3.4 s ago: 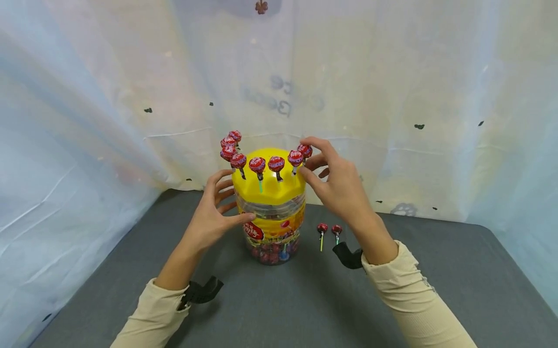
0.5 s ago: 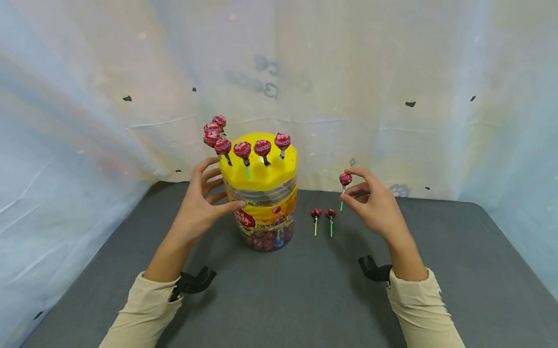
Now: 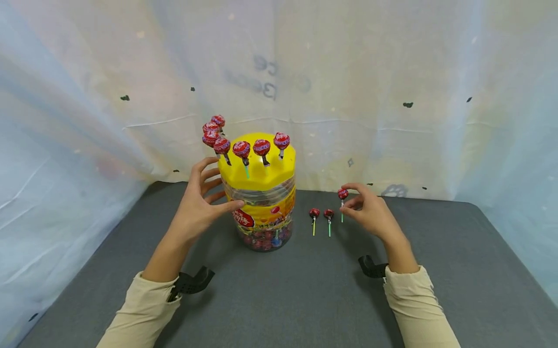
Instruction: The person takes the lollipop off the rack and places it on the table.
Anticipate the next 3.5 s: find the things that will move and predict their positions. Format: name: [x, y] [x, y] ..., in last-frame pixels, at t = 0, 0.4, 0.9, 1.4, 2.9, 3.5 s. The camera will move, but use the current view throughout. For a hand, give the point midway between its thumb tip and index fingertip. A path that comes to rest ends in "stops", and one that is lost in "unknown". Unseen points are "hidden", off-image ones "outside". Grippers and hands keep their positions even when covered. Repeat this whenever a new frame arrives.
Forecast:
red lollipop with green stick: [343, 199] [343, 205] [344, 215] [344, 217] [344, 231] hidden
right hand: [339, 199] [340, 207] [340, 215] [340, 218] [310, 198] [288, 199]

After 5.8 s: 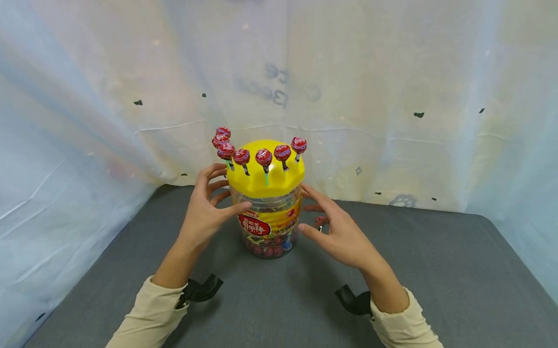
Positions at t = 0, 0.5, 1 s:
right hand: [296, 206] [305, 196] [299, 152]

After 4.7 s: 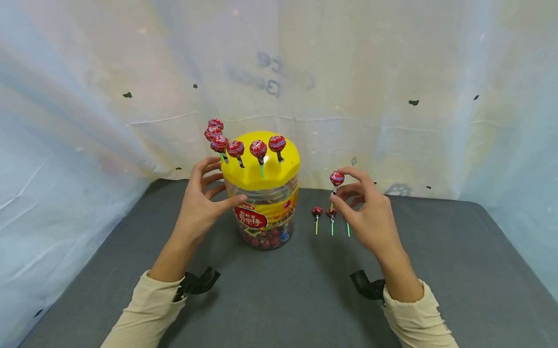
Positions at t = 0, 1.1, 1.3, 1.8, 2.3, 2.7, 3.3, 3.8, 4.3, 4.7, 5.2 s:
red lollipop with yellow stick: [336, 183] [338, 187] [340, 187] [344, 187] [351, 185] [356, 187] [364, 194] [364, 209] [365, 218] [361, 218] [359, 218]
right hand: [332, 186] [335, 189] [336, 189] [340, 188] [346, 184] [351, 187] [360, 194] [360, 209] [362, 219] [358, 219] [356, 219]

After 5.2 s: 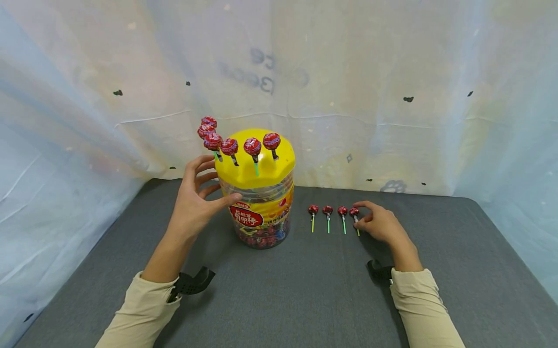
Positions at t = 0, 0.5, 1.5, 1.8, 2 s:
right hand: [352, 216] [352, 216] [291, 187] [287, 190] [286, 189]

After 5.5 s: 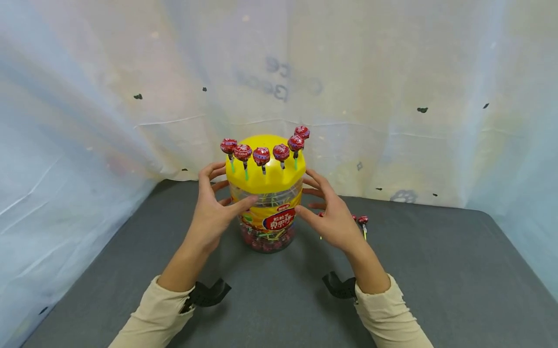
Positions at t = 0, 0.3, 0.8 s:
right hand: [297, 187] [312, 163] [301, 141]

